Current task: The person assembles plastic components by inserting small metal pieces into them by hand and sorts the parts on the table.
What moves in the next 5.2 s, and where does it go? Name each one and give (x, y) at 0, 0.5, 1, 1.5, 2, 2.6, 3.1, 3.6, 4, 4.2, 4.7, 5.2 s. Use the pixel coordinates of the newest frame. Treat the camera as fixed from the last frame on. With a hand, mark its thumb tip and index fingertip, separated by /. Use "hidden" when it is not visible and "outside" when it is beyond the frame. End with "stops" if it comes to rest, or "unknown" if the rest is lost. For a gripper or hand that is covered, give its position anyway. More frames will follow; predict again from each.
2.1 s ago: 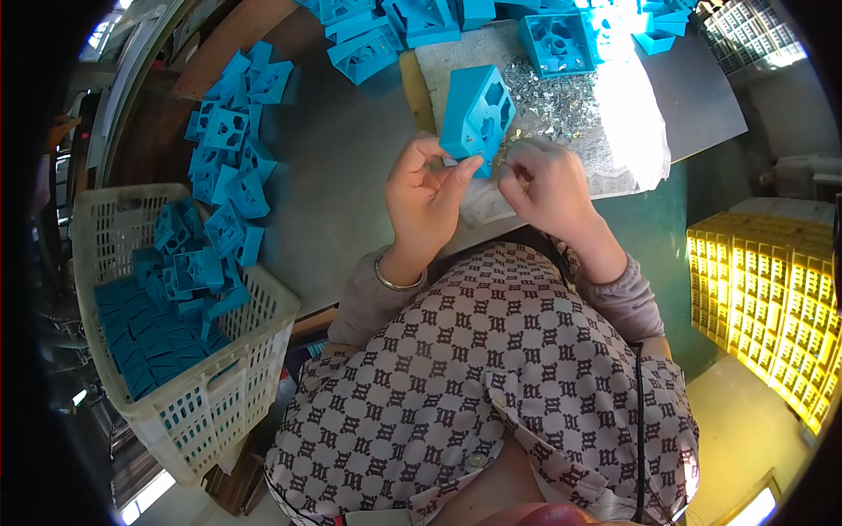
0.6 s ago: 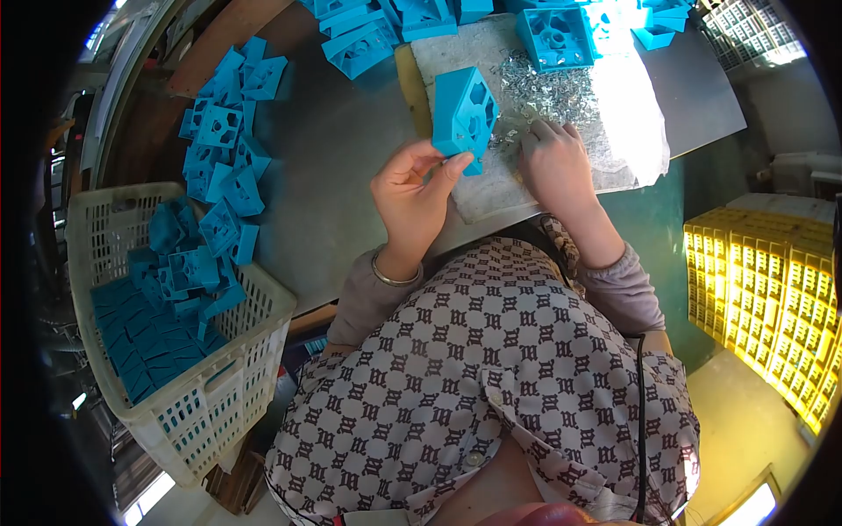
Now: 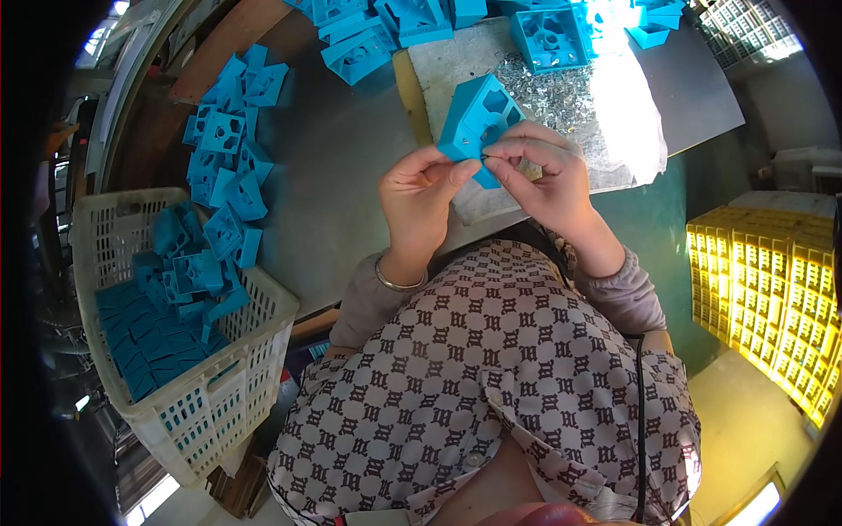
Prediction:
blue plastic housing: (479, 124) (477, 124) (477, 123) (480, 125) (483, 113) (491, 114) (491, 118) (493, 124) (494, 125) (493, 126) (487, 123) (426, 82)
left hand: (469, 167)/(463, 149) (477, 181)/(467, 166) (478, 182)/(466, 166) (482, 183)/(472, 170) (481, 166)/(472, 149) (468, 158)/(476, 150) (482, 175)/(484, 161) (488, 184)/(487, 169) (491, 186)/(490, 171) (493, 187)/(491, 169) (491, 184)/(489, 166) (445, 138)/(437, 125)
right hand: (490, 165)/(491, 156) (481, 170)/(496, 168) (493, 176)/(501, 173) (499, 181)/(507, 181) (562, 138)/(565, 138) (514, 155)/(517, 149) (502, 166)/(505, 159) (506, 172)/(508, 166) (510, 173)/(511, 164) (511, 172)/(513, 169) (510, 178)/(512, 178) (511, 162)/(515, 158)

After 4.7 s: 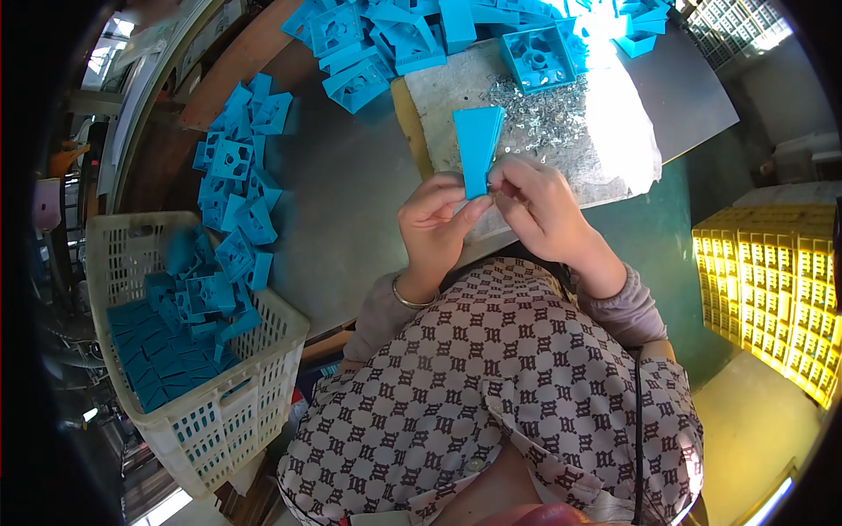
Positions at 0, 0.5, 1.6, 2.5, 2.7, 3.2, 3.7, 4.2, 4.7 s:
blue plastic housing: (478, 147) (419, 111) outside hidden hidden hidden hidden hidden hidden
blue plastic housing: (538, 59) (538, 59) (538, 59) (541, 69) (533, 107) (481, 119) (446, 77) (418, 117) (409, 127)
left hand: (485, 205)/(481, 188) (440, 163)/(432, 151) outside (533, 113)/(530, 102) (508, 155)/(513, 140) (477, 184)/(492, 167) (455, 137)/(454, 124) (430, 167)/(415, 160) (426, 171)/(411, 167)
right hand: (502, 199)/(504, 198) (503, 183)/(507, 178) (491, 212)/(498, 214) (533, 177)/(533, 174) (591, 118)/(584, 95) (514, 134)/(527, 88) (508, 69)/(497, 36) (451, 186)/(468, 132) (477, 179)/(486, 146)

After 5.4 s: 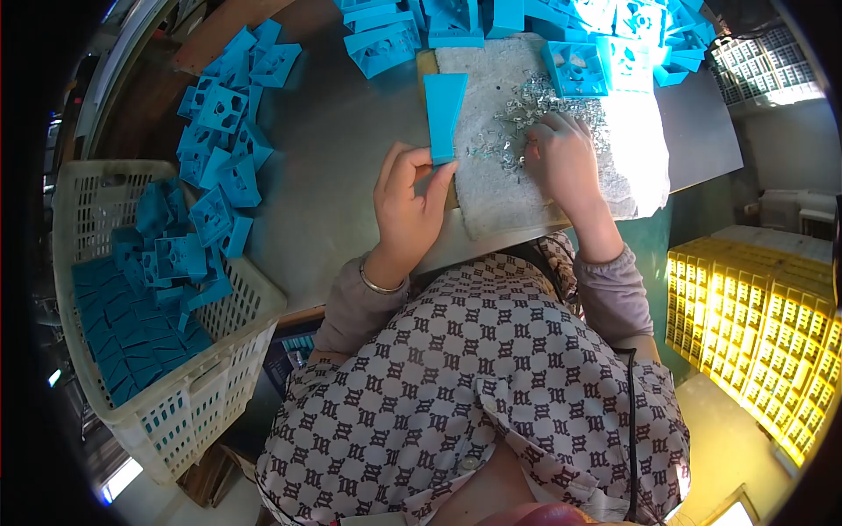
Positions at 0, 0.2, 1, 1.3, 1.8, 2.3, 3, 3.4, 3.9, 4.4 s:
blue plastic housing: (445, 113) (448, 114) (470, 127) (475, 130) (483, 133) (482, 134) (486, 137) (488, 139) (487, 139) (462, 129)
left hand: (452, 165)/(441, 153) (455, 165)/(443, 151) (467, 185)/(455, 171) (474, 188)/(461, 175) (482, 193)/(470, 179) (481, 198)/(469, 182) unknown
right hand: (536, 144)/(536, 144) (533, 146)/(536, 147) (487, 189)/(492, 182) (484, 186)/(494, 177) (495, 186)/(502, 182) (496, 189)/(502, 181) (498, 188)/(509, 186) (503, 199)/(516, 197) (502, 194)/(515, 199) (547, 126)/(549, 124)

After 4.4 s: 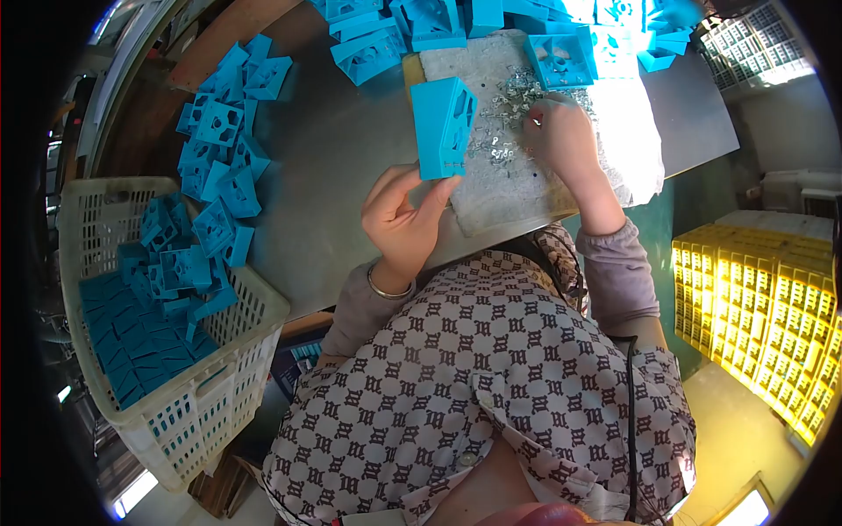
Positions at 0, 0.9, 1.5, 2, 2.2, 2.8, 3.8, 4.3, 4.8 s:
blue plastic housing: (443, 126) (453, 124) (454, 130) (467, 132) (469, 131) (438, 129) (435, 118) (443, 118) (466, 122)
left hand: (453, 180)/(441, 164) (450, 179)/(440, 160) (463, 190)/(452, 173) (467, 192)/(462, 180) (469, 192)/(464, 179) (450, 178)/(443, 167) (421, 163)/(426, 150) (428, 165)/(437, 149) (462, 180)/(463, 166)
right hand: (533, 119)/(535, 116) (471, 169)/(468, 159) (479, 186)/(483, 171) (493, 188)/(502, 186) (495, 186)/(501, 186) (495, 170)/(510, 145) (529, 115)/(533, 113) (502, 133)/(503, 127) (477, 167)/(480, 157)

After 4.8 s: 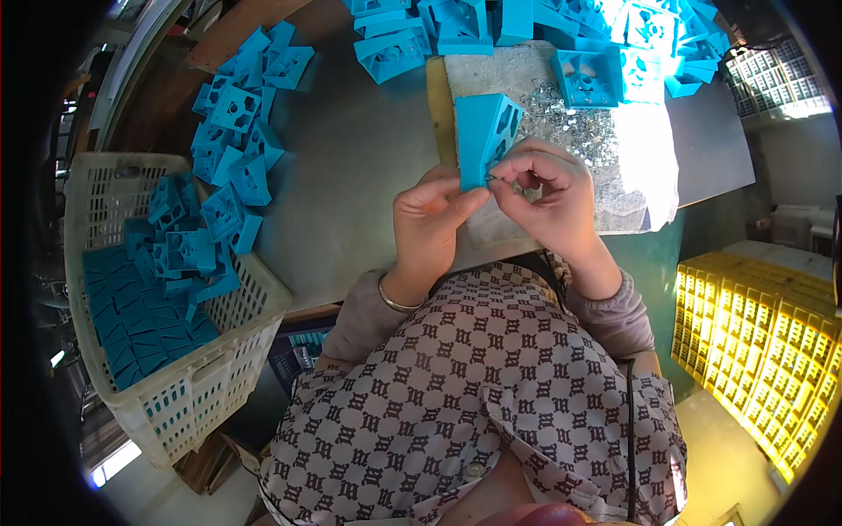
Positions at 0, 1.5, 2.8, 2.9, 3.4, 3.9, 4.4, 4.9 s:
blue plastic housing: (487, 138) (486, 146) (487, 150) (489, 152) (486, 143) outside outside outside
left hand: (477, 197)/(479, 182) (487, 214)/(486, 195) (489, 216)/(486, 195) (489, 217)/(486, 196) (495, 203)/(476, 155) outside outside (588, 108)/(585, 103)
right hand: (493, 185)/(498, 176) (507, 190)/(511, 198) (498, 193)/(504, 188) (497, 196)/(501, 189) (509, 193)/(515, 190) (513, 223)/(518, 222) (513, 223)/(521, 226) (525, 217)/(530, 215)

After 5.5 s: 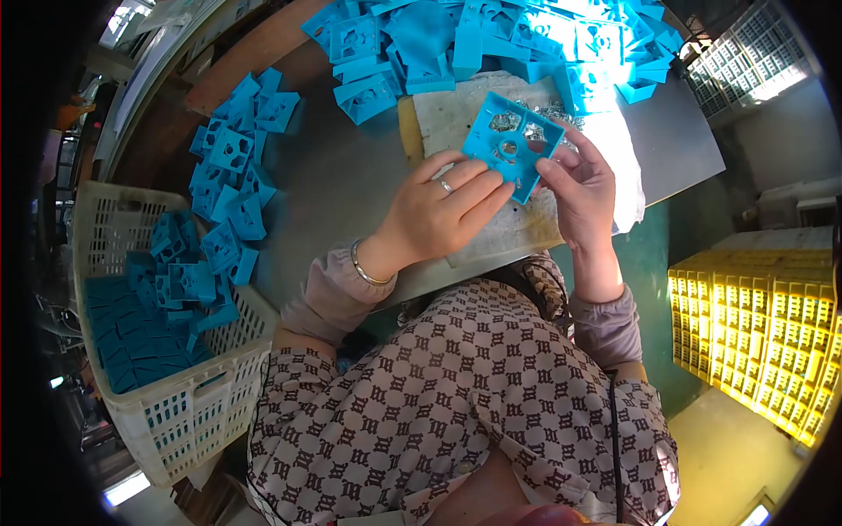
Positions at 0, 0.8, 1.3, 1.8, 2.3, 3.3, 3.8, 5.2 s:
blue plastic housing: (513, 143) (454, 109) (401, 145) (397, 151) (389, 157) (422, 163) (442, 172) (440, 174)
left hand: (489, 200)/(504, 187) (448, 163)/(441, 147) (406, 185)/(394, 179) (401, 191)/(391, 186) (393, 194)/(385, 188) (423, 201)/(415, 192) (438, 208)/(426, 197) (440, 223)/(428, 213)
right hand: (536, 162)/(551, 122) (505, 133)/(506, 116) (487, 160)/(485, 157) (475, 150)/(478, 152) (489, 157)/(491, 156) (505, 199)/(511, 200) (465, 219)/(466, 211) (460, 228)/(471, 227)

